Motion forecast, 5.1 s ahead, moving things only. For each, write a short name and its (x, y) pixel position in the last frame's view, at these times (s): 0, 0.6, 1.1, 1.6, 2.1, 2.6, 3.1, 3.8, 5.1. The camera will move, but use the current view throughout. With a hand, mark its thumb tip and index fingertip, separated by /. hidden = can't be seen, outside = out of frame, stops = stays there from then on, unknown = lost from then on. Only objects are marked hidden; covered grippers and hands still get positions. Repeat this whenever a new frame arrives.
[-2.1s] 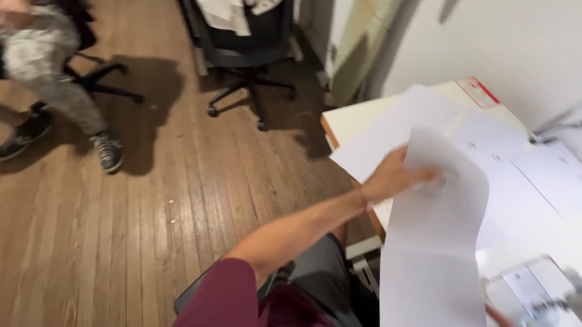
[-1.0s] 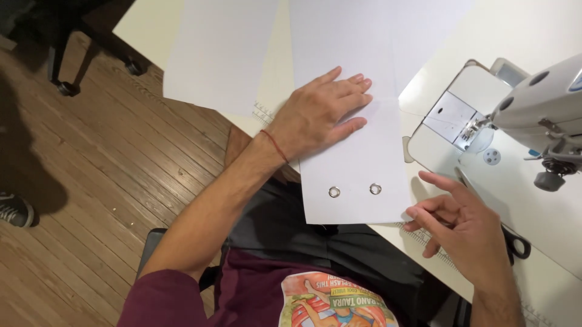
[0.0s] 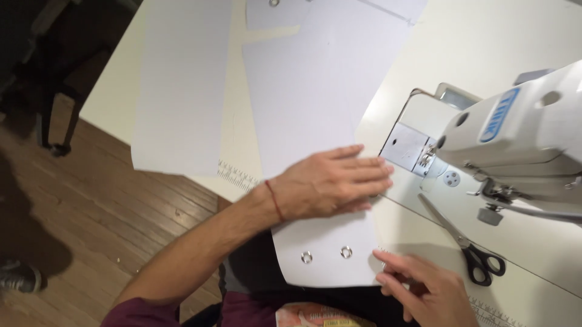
long white fabric panel with two metal eyelets: (314, 168) (328, 162) (340, 170) (364, 163) (366, 168) (365, 169) (364, 169) (362, 167) (359, 166)
left hand: (368, 203)/(386, 182) (411, 135)/(408, 132) (378, 142)/(381, 122) (386, 199)/(402, 139) (382, 198)/(412, 139) (382, 200)/(408, 141) (381, 200)/(409, 142) (393, 192)/(417, 138) (414, 181)/(449, 104)
right hand: (383, 279)/(375, 255) (405, 287)/(399, 272) (418, 292)/(413, 276) (409, 289)/(411, 268) (426, 211)/(428, 178) (413, 208)/(412, 178) (417, 200)/(422, 170) (410, 203)/(419, 173) (418, 207)/(428, 185)

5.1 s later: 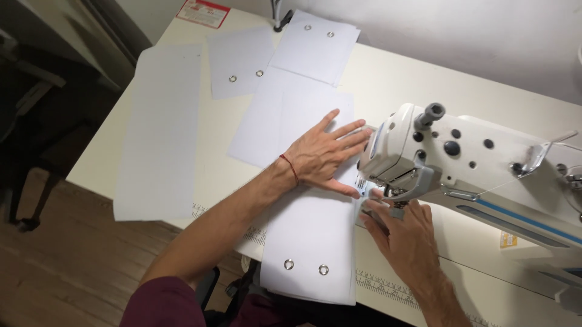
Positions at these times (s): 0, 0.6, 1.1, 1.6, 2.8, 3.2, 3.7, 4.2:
long white fabric panel with two metal eyelets: (314, 193) (318, 194) (317, 192) (316, 191) (316, 191) (324, 192) (329, 174) (327, 171)
left hand: (356, 198)/(371, 138) (350, 197)/(365, 147) (334, 217)/(340, 192) (332, 218)/(324, 203) (339, 229)/(326, 205) (341, 226)/(337, 200) (342, 206)/(352, 179) (341, 202)/(354, 176)
right hand: (364, 220)/(369, 201) (419, 245)/(415, 226) (356, 302)/(368, 275) (351, 303)/(355, 290) (360, 309)/(352, 302) (358, 311)/(349, 302) (355, 288)/(341, 276) (327, 298)/(334, 268)

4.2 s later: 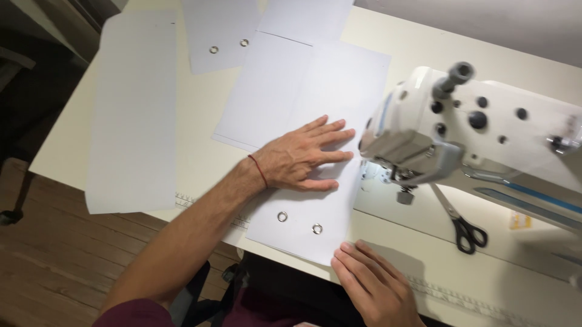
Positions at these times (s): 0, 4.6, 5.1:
long white fabric panel with two metal eyelets: (323, 153) hidden (333, 128)

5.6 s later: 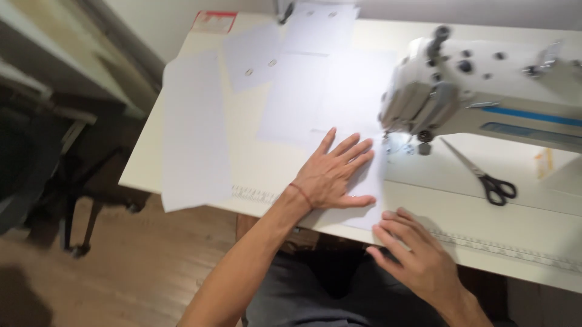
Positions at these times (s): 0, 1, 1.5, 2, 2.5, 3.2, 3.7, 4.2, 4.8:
long white fabric panel with two metal eyelets: (350, 136) (350, 137) (347, 142) (351, 141) (351, 140) (350, 142) (351, 137) (350, 129) (351, 119)
left hand: (374, 200)/(373, 150) (373, 199)/(370, 146) (372, 207)/(372, 151) (374, 209)/(380, 151) (373, 208)/(379, 151) (372, 209)/(379, 152) (371, 206)/(379, 149) (371, 199)/(378, 140) (373, 188)/(380, 131)
right hand: (367, 245)/(375, 229) (371, 242)/(377, 232) (424, 242)/(428, 233) (549, 235)/outside (560, 230)/outside (567, 233)/outside (422, 240)/(427, 220) (369, 249)/(371, 219) (369, 240)/(372, 208)

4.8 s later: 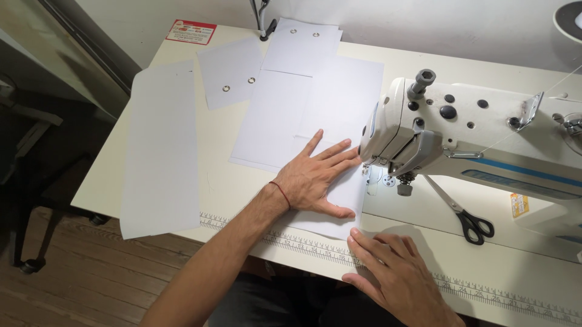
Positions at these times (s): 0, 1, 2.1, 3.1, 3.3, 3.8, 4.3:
long white fabric panel with two metal eyelets: (331, 145) (335, 129) (337, 115) (340, 102) stops
left hand: (352, 219)/(360, 158) (353, 200)/(358, 144) (351, 197)/(365, 150) (355, 178)/(370, 135) (355, 175)/(370, 133) (357, 171)/(366, 135) (341, 114)/(337, 88)
right hand: (346, 277)/(350, 241) (348, 256)/(354, 221) (354, 232)/(358, 199) (530, 278)/outside (530, 280)/outside (539, 279)/(576, 260) (468, 263)/(474, 241)

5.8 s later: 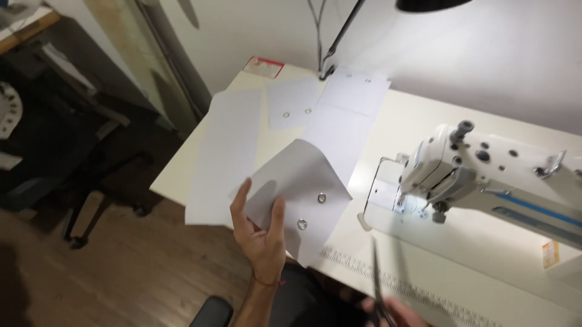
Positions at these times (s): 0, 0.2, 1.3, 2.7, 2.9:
long white fabric panel with two metal eyelets: (286, 186) (281, 215) (258, 228) hidden hidden
left hand: (279, 199)/(250, 178) (271, 241)/(264, 228) (242, 299)/(222, 270) unknown

